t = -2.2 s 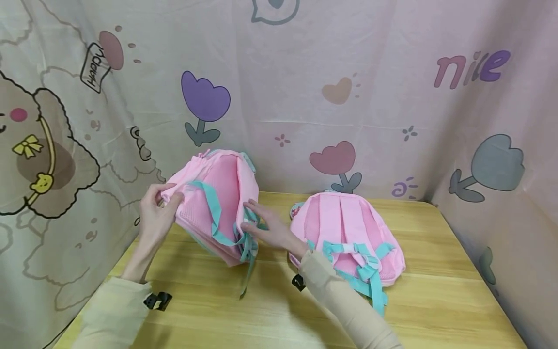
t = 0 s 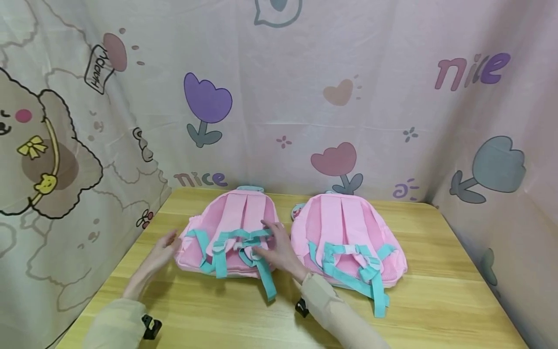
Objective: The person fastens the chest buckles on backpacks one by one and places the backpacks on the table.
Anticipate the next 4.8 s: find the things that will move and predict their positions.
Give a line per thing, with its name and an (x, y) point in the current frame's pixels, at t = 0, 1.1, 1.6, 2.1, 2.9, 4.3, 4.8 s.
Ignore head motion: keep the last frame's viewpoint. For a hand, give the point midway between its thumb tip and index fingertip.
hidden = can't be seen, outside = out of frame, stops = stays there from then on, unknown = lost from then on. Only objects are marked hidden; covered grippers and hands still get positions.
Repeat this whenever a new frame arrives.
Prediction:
right hand: (251, 235) (253, 236) (255, 236) (250, 239) (236, 248) stops

